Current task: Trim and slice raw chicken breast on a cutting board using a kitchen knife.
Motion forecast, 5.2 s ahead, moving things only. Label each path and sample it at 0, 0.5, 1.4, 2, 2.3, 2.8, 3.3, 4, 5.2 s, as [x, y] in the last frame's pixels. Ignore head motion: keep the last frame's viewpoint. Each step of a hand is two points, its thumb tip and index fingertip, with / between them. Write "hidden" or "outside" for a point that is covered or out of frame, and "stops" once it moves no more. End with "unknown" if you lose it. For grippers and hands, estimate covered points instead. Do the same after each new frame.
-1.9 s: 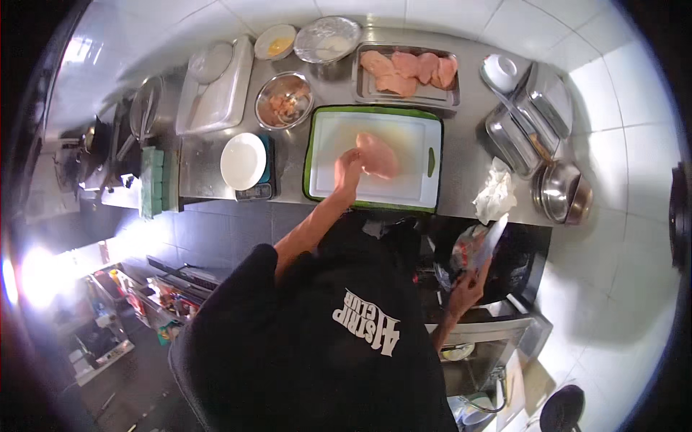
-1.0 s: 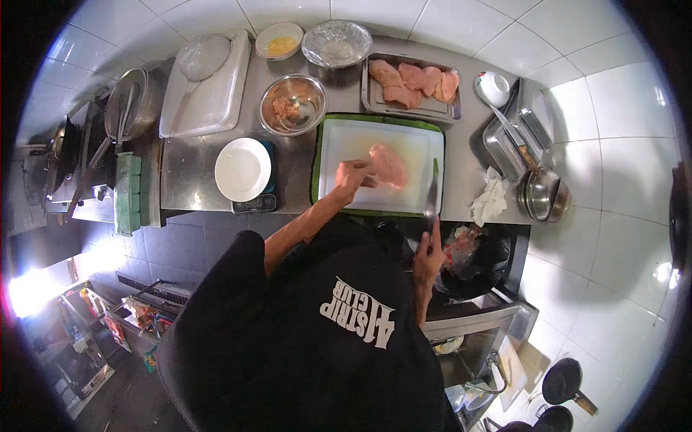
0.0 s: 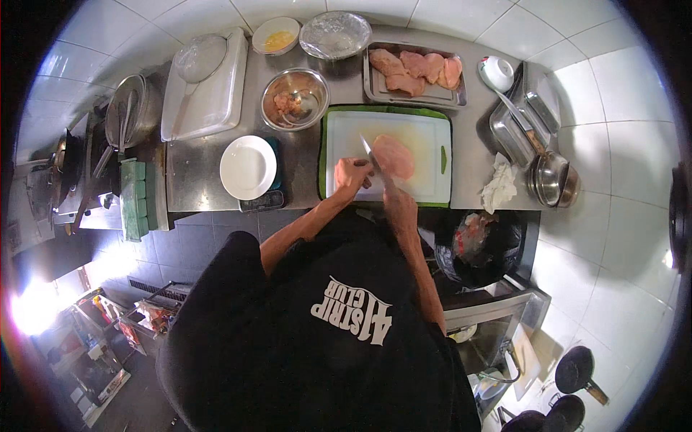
kitchen knife with dark handle: [375, 164] [388, 188] [478, 280] [485, 297] [498, 258] [453, 200] [441, 204] [436, 201] [435, 199]
left hand: [371, 165]/[372, 169] [362, 160]/[362, 164] [497, 233]/[493, 236] [467, 265]/[468, 263] [424, 217]/[427, 210] [379, 160]/[376, 160] [382, 146]/[382, 144] [383, 123]/[382, 120] [387, 145]/[390, 141]
right hand: [385, 193]/[387, 164] [401, 219]/[397, 190] [463, 298]/[476, 291] [474, 311]/[482, 307] [490, 278]/[499, 267] [449, 233]/[459, 215] [439, 235]/[447, 217] [433, 231]/[442, 215] [432, 229]/[441, 212]

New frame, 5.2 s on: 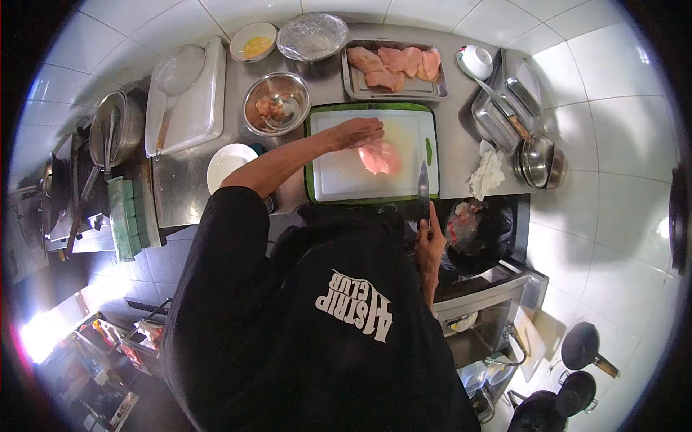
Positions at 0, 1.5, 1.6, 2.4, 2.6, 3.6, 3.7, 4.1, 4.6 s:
kitchen knife with dark handle: [424, 191] [421, 196] [419, 193] [413, 193] [411, 190] [411, 189] [413, 190] [446, 221] [476, 316]
raw chicken breast: [379, 157] [379, 153] [381, 154] [382, 155] [380, 155] [380, 155] [381, 155] [406, 163] [406, 163]
left hand: [372, 141]/[374, 138] [343, 128]/[348, 123] [358, 143]/[367, 139] [359, 148]/[361, 144] [359, 148]/[359, 145] [357, 139]/[363, 142] [361, 140]/[369, 142] [429, 143]/[432, 155] [471, 227]/[477, 220]
right hand: [424, 222]/[431, 204] [422, 226]/[428, 209] [421, 224]/[427, 206] [416, 222]/[422, 203] [416, 220]/[421, 200] [414, 221]/[421, 202] [416, 221]/[423, 203] [439, 252]/[452, 238] [465, 328]/[472, 325]

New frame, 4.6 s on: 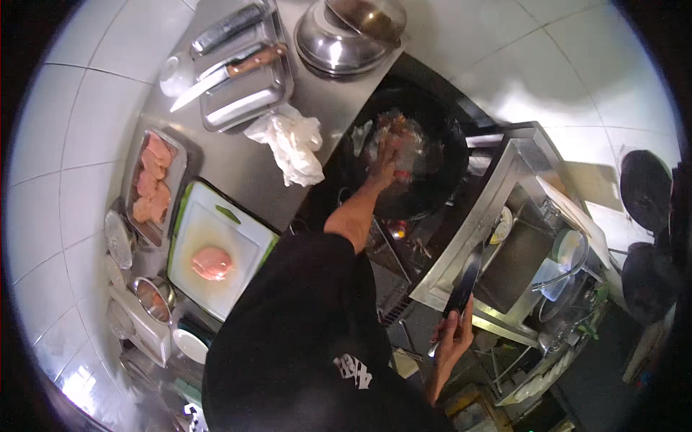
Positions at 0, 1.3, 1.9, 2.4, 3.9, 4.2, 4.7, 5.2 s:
kitchen knife with dark handle: [465, 284] [285, 242] [274, 246] [267, 244] [241, 236] [232, 243] [230, 248] [236, 243]
raw chicken breast: [212, 262] [208, 258] [217, 249] [221, 248] [214, 246] [217, 239] [218, 237] [222, 235]
left hand: [408, 160]/[407, 145] [235, 251]/[216, 237] [218, 232]/[206, 221] [219, 232]/[216, 222] [242, 248]/[234, 251] [241, 244]/[238, 248] [243, 252]/[240, 255] [246, 252]/[242, 255]
right hand: [452, 315]/[468, 297] [305, 279]/[305, 244] [297, 282]/[295, 251] [291, 278]/[286, 249] [267, 239]/[249, 228] [257, 242]/[240, 233] [256, 244]/[230, 241] [262, 242]/[251, 237]

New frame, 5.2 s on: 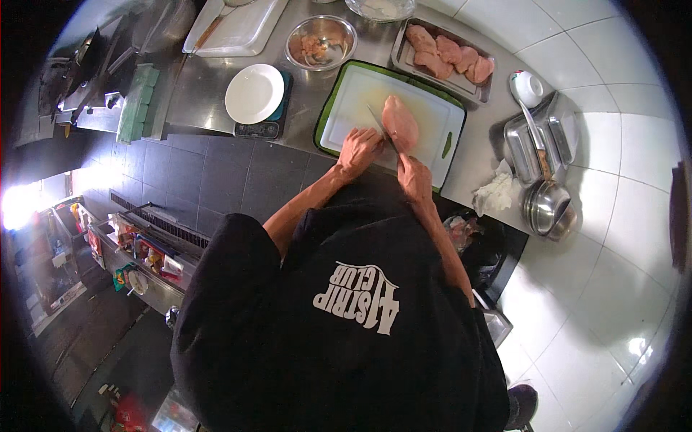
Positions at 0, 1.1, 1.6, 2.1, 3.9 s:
kitchen knife with dark handle: [386, 133] [411, 163] [412, 156] stops
left hand: [381, 146]/[378, 142] [372, 129]/[369, 123] [372, 125]/[370, 107] [381, 128]/[386, 117] [392, 134]/[392, 138]
right hand: [399, 161]/[398, 149] [425, 190]/[423, 170] [420, 181]/[422, 163] [418, 186]/[423, 166] [412, 186]/[422, 168]

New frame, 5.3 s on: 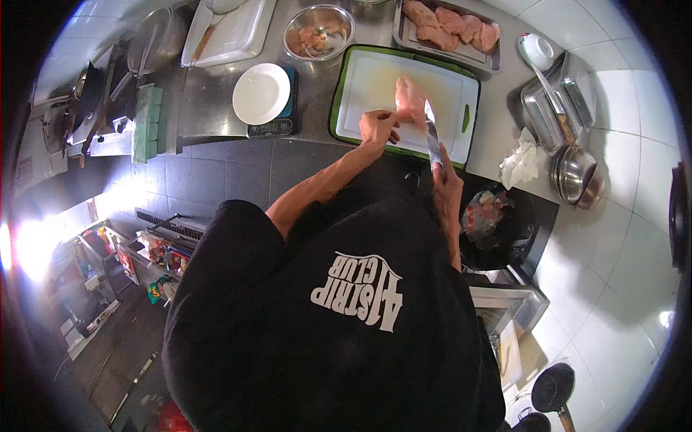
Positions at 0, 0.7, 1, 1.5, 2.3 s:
kitchen knife with dark handle: [432, 134] [429, 131] [431, 133] [408, 115] [407, 126]
right hand: [437, 165]/[443, 144] [434, 163]/[441, 142] [436, 165]/[441, 144] [417, 144]/[419, 124] [422, 158]/[419, 132]

